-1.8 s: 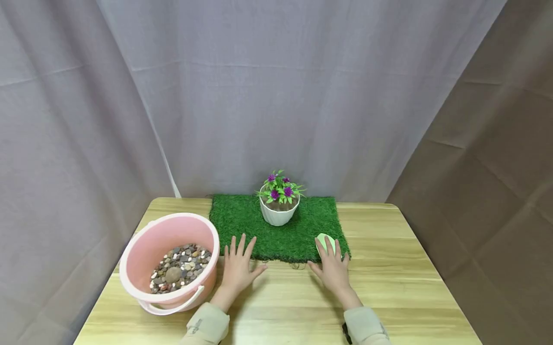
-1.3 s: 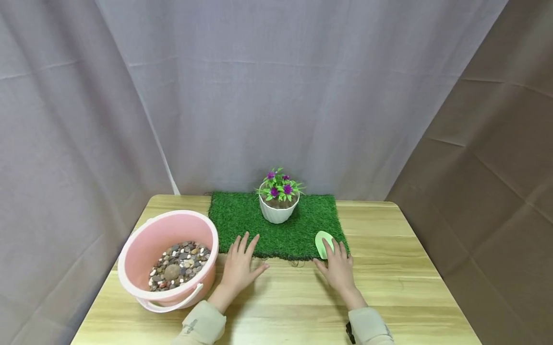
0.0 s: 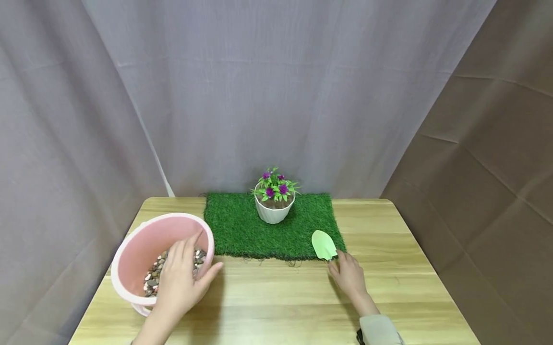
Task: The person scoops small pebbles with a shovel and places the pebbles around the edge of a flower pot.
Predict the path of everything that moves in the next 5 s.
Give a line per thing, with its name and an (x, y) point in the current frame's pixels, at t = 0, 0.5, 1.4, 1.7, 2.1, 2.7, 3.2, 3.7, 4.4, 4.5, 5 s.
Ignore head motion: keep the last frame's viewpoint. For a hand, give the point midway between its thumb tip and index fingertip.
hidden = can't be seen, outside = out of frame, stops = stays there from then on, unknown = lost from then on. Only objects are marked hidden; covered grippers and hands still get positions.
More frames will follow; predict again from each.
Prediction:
pink plastic bucket of pebbles: (162, 264) (162, 264) (162, 264) (164, 263) (163, 264) (168, 264) (187, 266) (206, 267) (230, 268) (233, 267) (255, 267)
left hand: (221, 245) (154, 239) (132, 241) (138, 240) (141, 242) (145, 243) (166, 242) (183, 237) (208, 235) (212, 235) (231, 233)

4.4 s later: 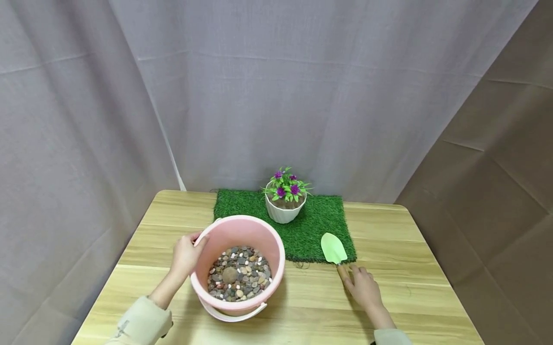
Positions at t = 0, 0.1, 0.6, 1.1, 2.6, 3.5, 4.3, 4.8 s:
pink plastic bucket of pebbles: (238, 266) (241, 266) (263, 267) (282, 268) stops
green shovel with wooden handle: (335, 254) (335, 254) (335, 254) (335, 254) (339, 252) (322, 240) (297, 254) (294, 254)
left hand: (218, 233) (221, 232) (240, 232) (259, 232) (252, 238) (252, 246) stops
right hand: (356, 270) (356, 270) (354, 270) (353, 271) (359, 267) (350, 252) (320, 255) (317, 252)

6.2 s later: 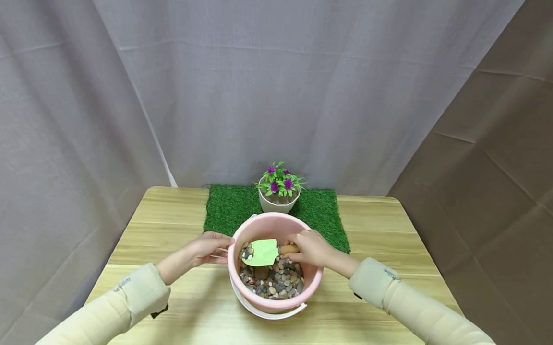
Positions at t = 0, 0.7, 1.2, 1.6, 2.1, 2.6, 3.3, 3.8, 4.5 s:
green shovel with wooden handle: (270, 252) (282, 241) (296, 231) (308, 221) (320, 210) (321, 206) (309, 200) (303, 194) (311, 192)
scoop of small mixed pebbles: (248, 252) (258, 239) (273, 228) (286, 215) (298, 205) (302, 199) (291, 200) hidden hidden
right hand: (296, 252) (309, 239) (324, 233) (335, 223) (345, 213) (344, 209) (329, 204) (326, 194) (333, 191)

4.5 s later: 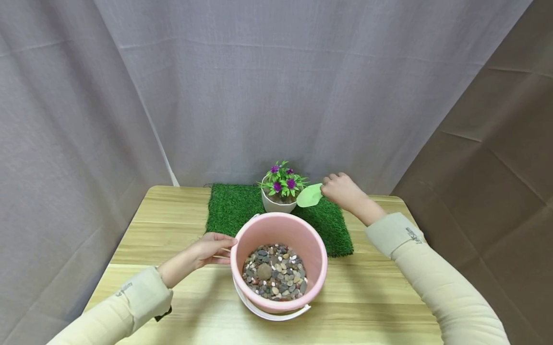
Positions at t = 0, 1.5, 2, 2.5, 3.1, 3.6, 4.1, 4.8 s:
green shovel with wooden handle: (314, 193) (291, 254) (278, 253) (274, 255) (271, 253) (279, 245) (295, 228) (321, 209)
scoop of dark gray pebbles: hidden hidden (264, 261) (256, 261) (247, 257) (253, 247) (270, 228) (298, 204)
right hand: (338, 192) (308, 249) (299, 246) (295, 252) (295, 248) (304, 242) (321, 227) (345, 209)

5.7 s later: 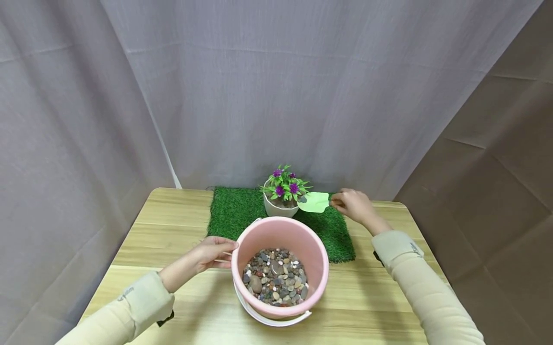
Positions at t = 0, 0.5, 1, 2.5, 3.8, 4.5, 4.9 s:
green shovel with wooden handle: (321, 201) (321, 199) (325, 200) (294, 263) (282, 279) (277, 269) (281, 262)
right hand: (340, 204) (344, 201) (346, 201) (314, 257) (300, 268) (300, 260) (305, 253)

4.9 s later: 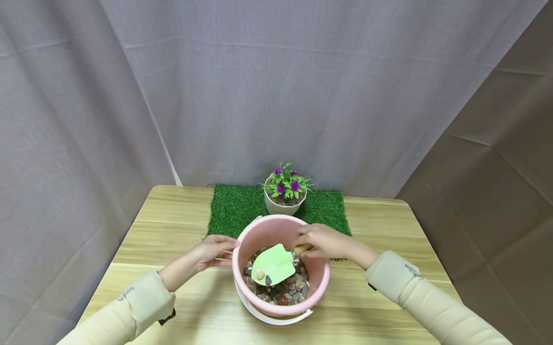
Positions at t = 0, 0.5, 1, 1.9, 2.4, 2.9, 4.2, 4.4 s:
green shovel with wooden handle: (282, 261) (290, 247) (302, 233) (325, 209) (322, 203) (320, 199) (303, 237) (303, 247)
scoop of tan and gray pebbles: (264, 277) (269, 261) (281, 244) (303, 209) (301, 202) hidden hidden hidden
right hand: (306, 251) (315, 241) (329, 229) (348, 210) (341, 206) (345, 200) (329, 236) (327, 243)

